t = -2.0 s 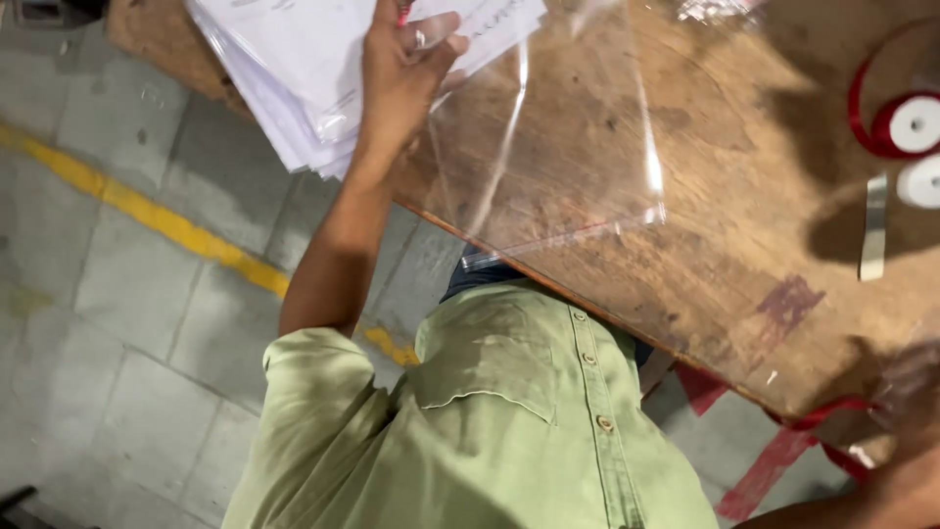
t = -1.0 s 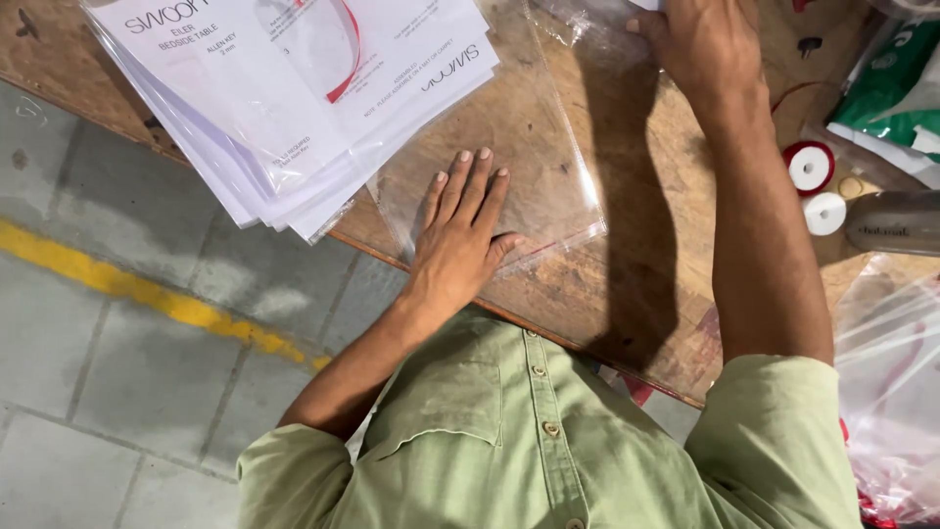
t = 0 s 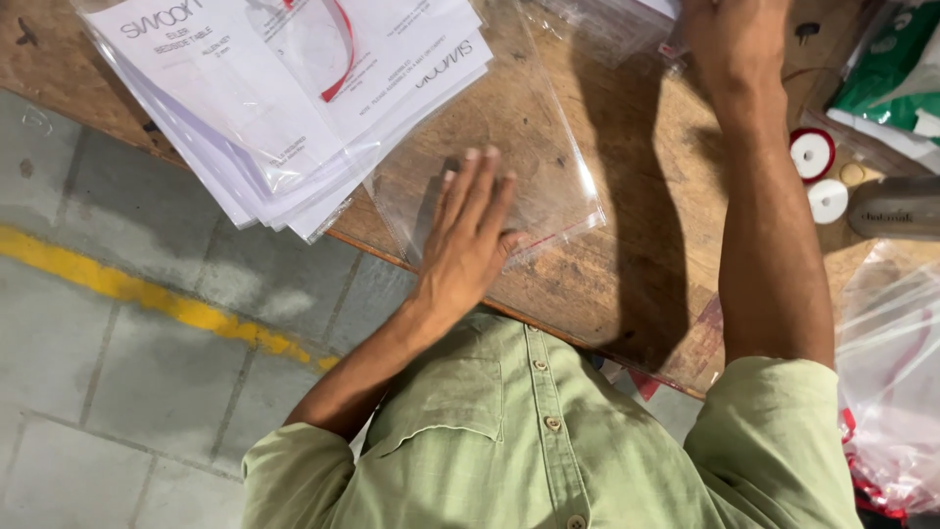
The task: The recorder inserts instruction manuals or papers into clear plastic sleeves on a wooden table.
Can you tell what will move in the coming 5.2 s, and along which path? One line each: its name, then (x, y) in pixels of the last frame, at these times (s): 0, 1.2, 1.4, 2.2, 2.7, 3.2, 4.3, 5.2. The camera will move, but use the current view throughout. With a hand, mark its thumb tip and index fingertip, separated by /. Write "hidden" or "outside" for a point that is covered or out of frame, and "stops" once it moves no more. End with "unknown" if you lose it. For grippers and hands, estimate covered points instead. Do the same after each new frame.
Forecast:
clear plastic sleeve: (473, 129) (473, 129) (473, 129) (473, 129) (455, 190) (480, 182) (500, 190) (486, 190)
white printed instruction sheet: (661, 7) (583, 164) (596, 186) (644, 239) (715, 293) (644, 349) (665, 306) (614, 241)
left hand: (518, 232)/(504, 170) (546, 220)/(539, 197) (544, 239)/(541, 213) (508, 229)/(526, 177) (480, 253)/(475, 218) (483, 218)/(480, 215) (540, 229)/(542, 204) (563, 246)/(574, 210)
right hand: outside (714, 396)/(744, 372) (778, 405)/(806, 375) (732, 260)/(747, 241) (756, 401)/(761, 390) (704, 410)/(703, 403) (713, 398)/(713, 395) (637, 335)/(636, 330)

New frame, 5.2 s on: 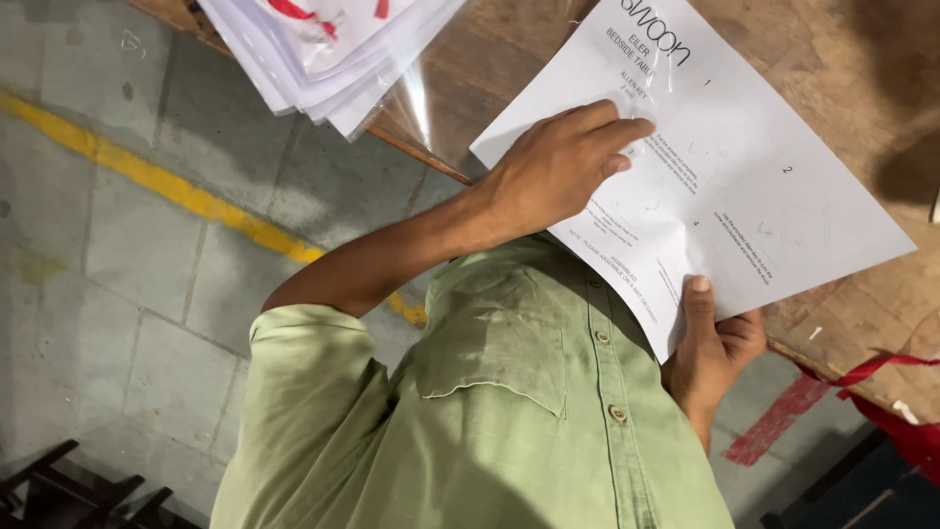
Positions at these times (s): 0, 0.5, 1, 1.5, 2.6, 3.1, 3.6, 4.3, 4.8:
clear plastic sleeve: (536, 81) (531, 77) (527, 81) (530, 83) (574, 89) (589, 100) (604, 112) (599, 102) (611, 112)
white printed instruction sheet: (690, 169) (676, 178) (671, 161) (671, 168) (676, 153) (674, 154) (674, 160) (644, 144) (639, 147)
left hand: (625, 168)/(644, 123) (595, 162)/(649, 107) (601, 186)/(660, 132) stops
right hand: (701, 282)/(702, 277) (693, 289)/(699, 278) (687, 268)/(693, 258) (691, 275)/(697, 263) (677, 268)/(681, 259) (677, 274)/(683, 261) (670, 279)/(675, 271) (714, 251)/(716, 238) (696, 257)/(707, 242)

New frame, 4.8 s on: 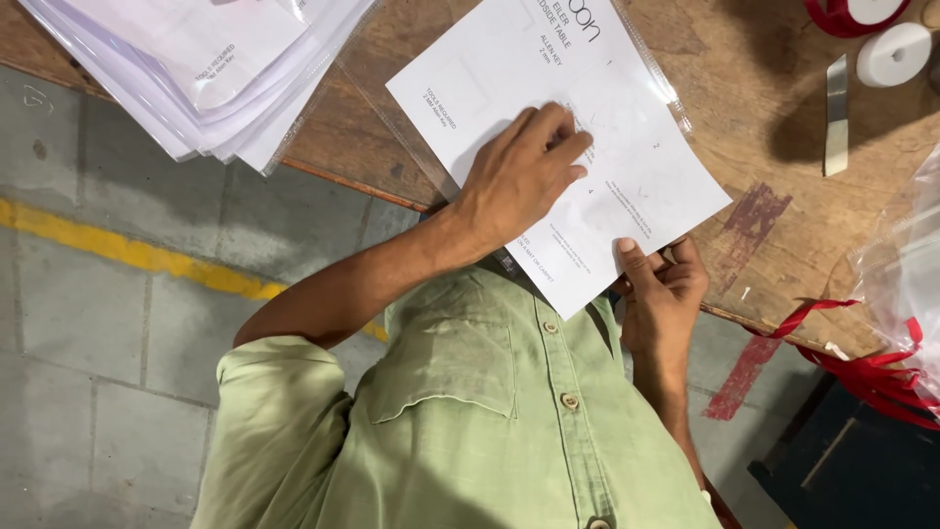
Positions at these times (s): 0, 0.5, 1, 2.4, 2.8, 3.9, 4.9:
clear plastic sleeve: (521, 110) (512, 100) (521, 100) (511, 86) (507, 86) (520, 83) (510, 81)
white printed instruction sheet: (558, 140) (556, 128) (545, 104) (528, 67) (517, 69) (530, 58) (516, 55)
left hand: (581, 170)/(585, 144) (575, 149)/(577, 142) (596, 179)/(594, 167) (599, 177)/(592, 168) (597, 181)/(587, 176) (606, 195)/(608, 179) (576, 156)/(590, 77)
right hand: (629, 241)/(639, 224) (616, 240)/(624, 220) (606, 219)/(619, 193) (586, 195)/(589, 177) (596, 186)/(579, 178) (604, 173)/(599, 165) (587, 164)/(585, 144)

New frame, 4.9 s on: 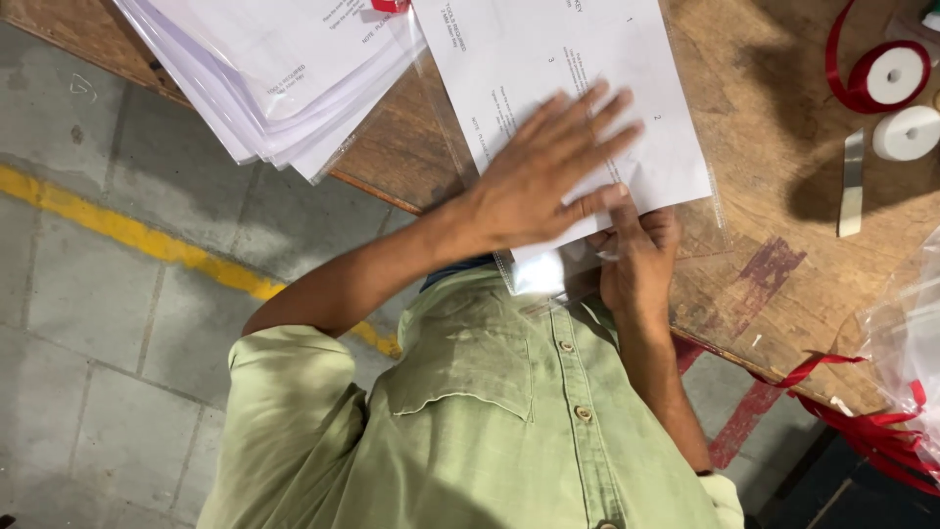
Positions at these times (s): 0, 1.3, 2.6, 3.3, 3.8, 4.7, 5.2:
clear plastic sleeve: (558, 110) hidden (585, 166) (561, 140) (566, 136) (570, 142) (554, 135)
white printed instruction sheet: (566, 88) (573, 128) (589, 147) (561, 128) (558, 123) (566, 127) (558, 124)
right hand: (621, 194)/(620, 175) (603, 210)/(597, 196) (583, 270)/(590, 253) (540, 219)/(544, 151) (515, 198)/(507, 134) (512, 190)/(500, 132) (675, 268)/(638, 251)

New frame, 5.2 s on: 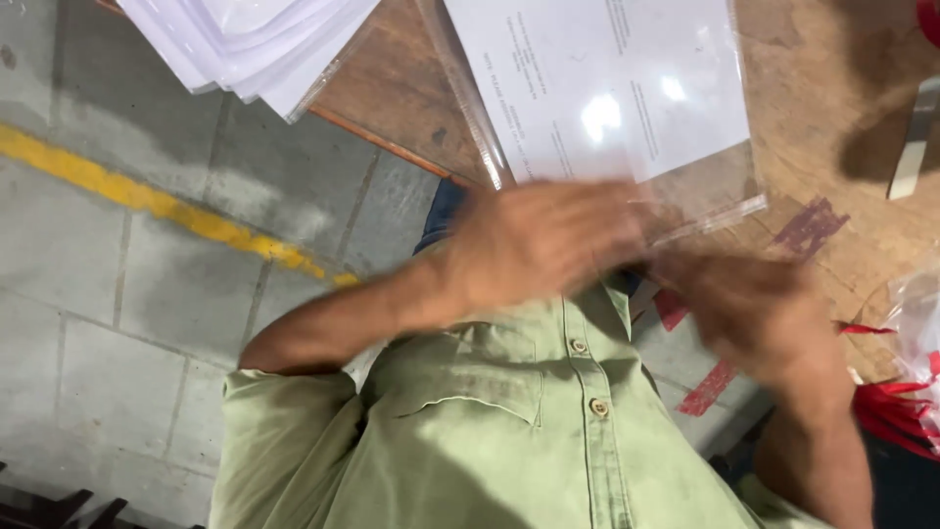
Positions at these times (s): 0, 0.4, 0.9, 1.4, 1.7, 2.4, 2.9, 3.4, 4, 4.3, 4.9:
clear plastic sleeve: (602, 88) (589, 94) (629, 81) (658, 77) (630, 71) (628, 75) (637, 74) (645, 89) (583, 116) (577, 112) (568, 115)
white printed instruction sheet: (609, 73) (594, 79) (646, 66) (663, 53) (631, 53) (629, 56) (638, 55) (648, 67) (588, 103) (582, 101) (572, 115)
thin adhesive backing strip: hidden hidden hidden (690, 149) (648, 149) (650, 149) (685, 147) hidden hidden hidden hidden
left hand: (596, 230)/(617, 204) (524, 74)/(509, 1) outside (567, 113)/(586, 38) (564, 117)/(574, 42) (558, 116)/(568, 37) (561, 118)/(571, 39) (560, 129)/(579, 53) (476, 211)/(492, 204) (473, 191)/(469, 186) (469, 155)/(449, 150)
right hand: (717, 256)/(679, 234) (700, 124)/(747, 89) (755, 75)/(782, 87) (592, 175)/(584, 150) (543, 188)/(544, 167) (535, 192)/(529, 179) (616, 217)/(590, 211) unknown

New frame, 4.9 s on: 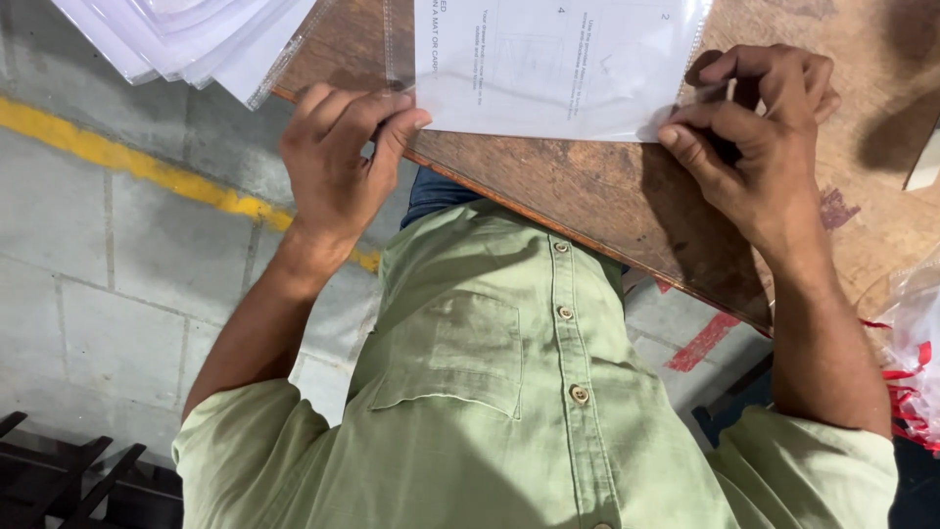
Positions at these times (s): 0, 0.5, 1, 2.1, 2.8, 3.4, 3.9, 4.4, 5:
clear plastic sleeve: (543, 59) (554, 60) (550, 58) (566, 43) outside outside outside stops
white printed instruction sheet: (548, 59) (561, 59) (558, 57) (569, 43) outside outside outside stops
left hand: (426, 115)/(401, 111) (429, 102)/(404, 105) (435, 104)/(379, 66) (480, 175)/(417, 49) (476, 133)/(473, 30) unknown
right hand: (661, 150)/(676, 135) (661, 140)/(689, 140) (670, 136)/(728, 111) (608, 164)/(681, 67) (644, 124)/(656, 83) (611, 119)/(637, 75) (667, 209)/(716, 146) outside (869, 370)/(925, 360)

